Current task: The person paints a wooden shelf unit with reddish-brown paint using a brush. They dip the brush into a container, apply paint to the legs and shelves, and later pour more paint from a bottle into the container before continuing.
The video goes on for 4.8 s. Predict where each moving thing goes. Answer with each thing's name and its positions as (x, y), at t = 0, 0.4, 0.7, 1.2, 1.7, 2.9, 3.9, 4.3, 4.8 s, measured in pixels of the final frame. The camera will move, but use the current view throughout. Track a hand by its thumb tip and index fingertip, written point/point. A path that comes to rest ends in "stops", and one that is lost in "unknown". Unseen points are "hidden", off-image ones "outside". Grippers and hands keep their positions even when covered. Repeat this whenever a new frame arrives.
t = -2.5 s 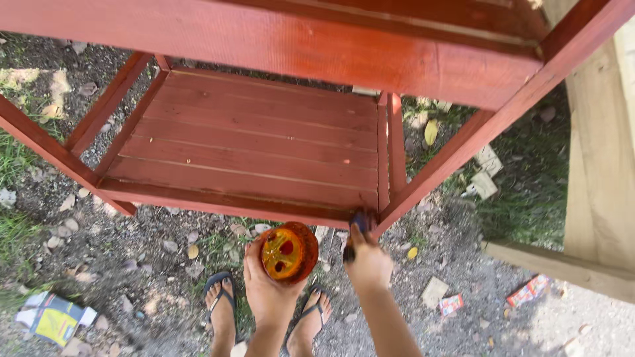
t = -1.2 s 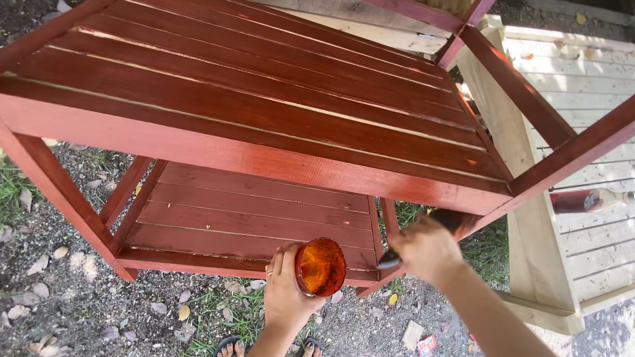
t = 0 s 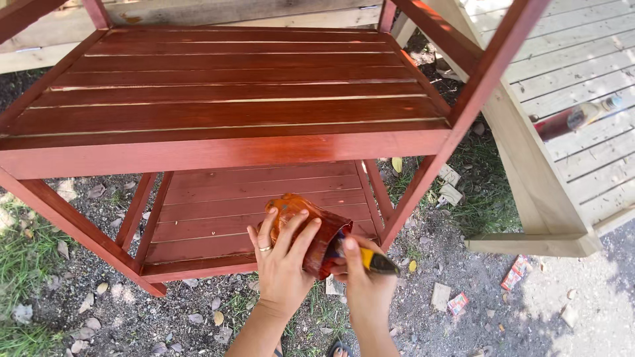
cut plastic bottle paint container: (309, 233) (326, 221) (337, 220) (333, 223) (370, 217) (336, 213) (327, 222) (330, 235) (336, 222)
paintbrush with yellow and black handle: (361, 257) (380, 252) (395, 244) (385, 240) (427, 243) (427, 193) (395, 234) (411, 211) (413, 211)
left hand: (312, 260)/(316, 223) (328, 241)/(352, 222) (342, 239)/(361, 218) (336, 236)/(358, 218) (388, 243)/(364, 192) (341, 244)/(320, 193) (336, 245)/(310, 198) (342, 255)/(311, 215) (344, 243)/(316, 202)
right hand: (355, 244)/(351, 242) (377, 245)/(370, 236) (382, 236)/(380, 227) (369, 233)/(373, 223) (415, 248)/(415, 235) (404, 220)/(395, 210) (377, 261)/(370, 248) (382, 239)/(389, 229) (380, 236)/(385, 231)

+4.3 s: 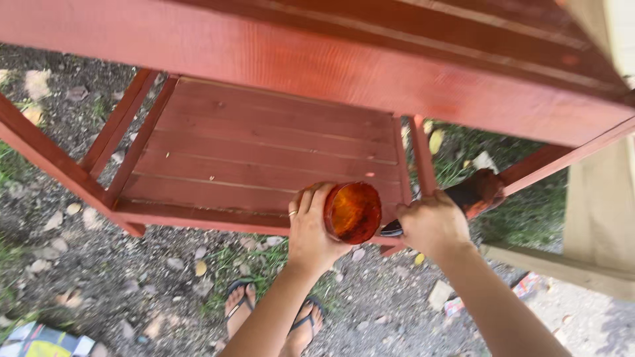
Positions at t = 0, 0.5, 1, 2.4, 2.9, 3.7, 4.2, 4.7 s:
cut plastic bottle paint container: (349, 212) (362, 200) (351, 186) (364, 205) (365, 215) (357, 215) (375, 218) (378, 213)
paintbrush with yellow and black handle: (446, 204) (451, 206) (458, 221) (475, 235) (418, 248) (416, 289) (507, 239) (461, 268)
left hand: (357, 238)/(333, 184) (364, 225)/(344, 170) (357, 212)/(330, 160) (372, 234)/(343, 178) (371, 243)/(345, 188) (366, 245)/(337, 190) (386, 243)/(352, 190) (391, 241)/(357, 184)
right hand: (403, 228)/(414, 218) (403, 224)/(410, 220) (431, 239)/(414, 228) (457, 222)/(468, 218) (409, 243)/(413, 226) (411, 289)/(405, 270) (497, 225)/(496, 209) (449, 266)/(441, 247)

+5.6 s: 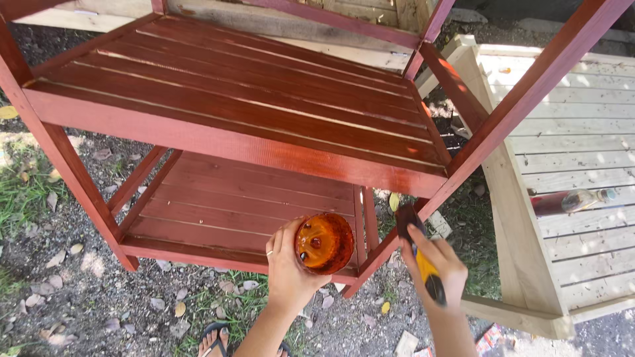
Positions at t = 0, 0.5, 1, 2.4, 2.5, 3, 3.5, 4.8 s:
cut plastic bottle paint container: (323, 243) (330, 249) (323, 247) (308, 274) (304, 274) (287, 268) (175, 266) (80, 255)
paintbrush with yellow and black handle: (421, 254) (426, 251) (446, 288) (380, 290) (364, 300) (347, 279) (238, 239) (184, 227)
left hand: (329, 269)/(303, 219) (339, 275)/(310, 225) (331, 270)/(303, 220) (319, 298)/(289, 250) (314, 301)/(286, 252) (304, 286)/(263, 246) (201, 283)/(145, 256) (114, 270)/(43, 244)
right hand: (409, 243)/(416, 227) (414, 228)/(427, 222) (429, 264)/(456, 255) (368, 286)/(373, 267) (355, 296)/(356, 277) (334, 271)/(350, 251) (222, 236)/(235, 223) (162, 229)/(170, 211)

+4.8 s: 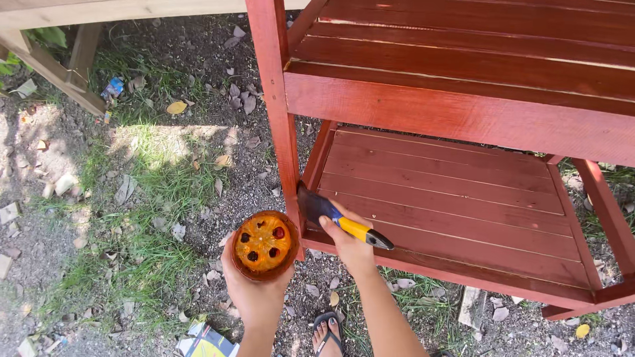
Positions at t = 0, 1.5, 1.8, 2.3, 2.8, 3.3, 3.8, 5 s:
cut plastic bottle paint container: (264, 246) (266, 230) (264, 241) (261, 256) (265, 252) (262, 252) (265, 252) (311, 253)
paintbrush with yellow and black handle: (341, 219) (340, 210) (341, 227) (341, 251) (342, 240) (348, 247) (341, 236) (368, 272)
left hand: (292, 263)/(236, 234) (292, 246)/(236, 218) (290, 256)/(235, 230) (287, 270)/(234, 243) (289, 267)/(237, 241) (288, 267)/(236, 239) (290, 268)/(238, 239) (331, 270)/(293, 242)
right hand: (322, 221)/(326, 202) (316, 209)/(324, 184) (320, 228)/(327, 208) (327, 249)/(331, 249) (328, 237)/(333, 236) (336, 244)/(340, 238) (328, 235)/(330, 232) (344, 265)/(341, 247)

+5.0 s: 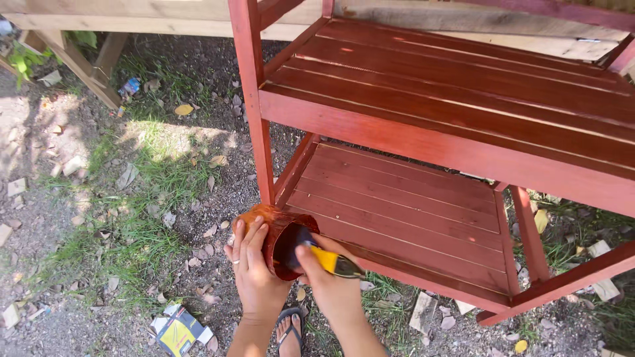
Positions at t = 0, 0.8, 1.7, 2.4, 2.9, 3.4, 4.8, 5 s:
cut plastic bottle paint container: (278, 238) (239, 208) (295, 244) (270, 250) (280, 243) (265, 228) (278, 231) (270, 235)
paintbrush with yellow and black handle: (322, 259) (278, 222) (355, 247) (336, 217) (328, 179) (316, 162) (314, 153) (316, 161)
left hand: (294, 256)/(263, 226) (254, 226)/(232, 206) (316, 263)/(271, 232) (291, 261)/(248, 249) (295, 257)/(266, 230) (282, 238)/(245, 213) (294, 231)/(256, 218) (286, 236)/(248, 223)
right hand: (302, 249)/(305, 237) (262, 218)/(265, 206) (349, 243)/(351, 237) (337, 218)/(340, 208) (328, 175)/(326, 172) (311, 162)/(306, 151) (306, 157)/(304, 148) (307, 167)/(305, 159)

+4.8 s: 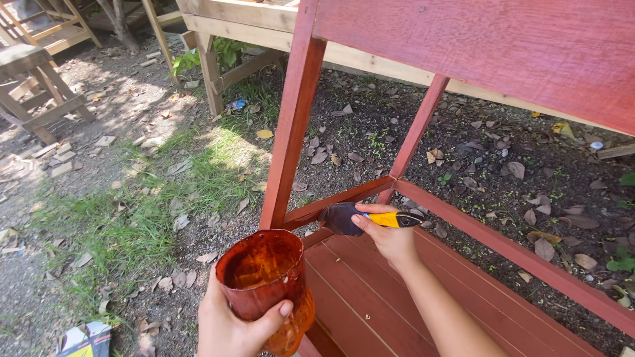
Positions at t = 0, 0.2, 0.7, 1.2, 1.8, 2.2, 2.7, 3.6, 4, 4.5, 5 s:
cut plastic bottle paint container: (266, 288) (253, 288) (247, 289) (262, 284) (286, 276) (310, 269) (309, 271) (290, 272) (301, 274) (292, 274) (289, 275)
paintbrush with yellow and black handle: (369, 219) (368, 228) (346, 235) (374, 220) (417, 211) (417, 203) (418, 203) (418, 209) (418, 208) (404, 209) (412, 208)
left hand: (287, 300)/(250, 253) (273, 302)/(238, 255) (265, 301)/(229, 261) (280, 303)/(245, 255) (310, 301)/(271, 241) (340, 296)/(293, 237) (337, 297)/(292, 236) (313, 297)/(280, 236) (326, 298)/(284, 240) (319, 294)/(272, 245) (320, 296)/(269, 241)
right hand: (357, 218)/(359, 208) (352, 230)/(354, 220) (338, 236)/(339, 224) (361, 218)/(364, 208) (408, 204)/(413, 198) (404, 195)/(411, 189) (405, 199)/(411, 189) (411, 203)/(415, 195) (408, 207)/(410, 199) (393, 204)/(397, 196) (405, 201)/(409, 194)

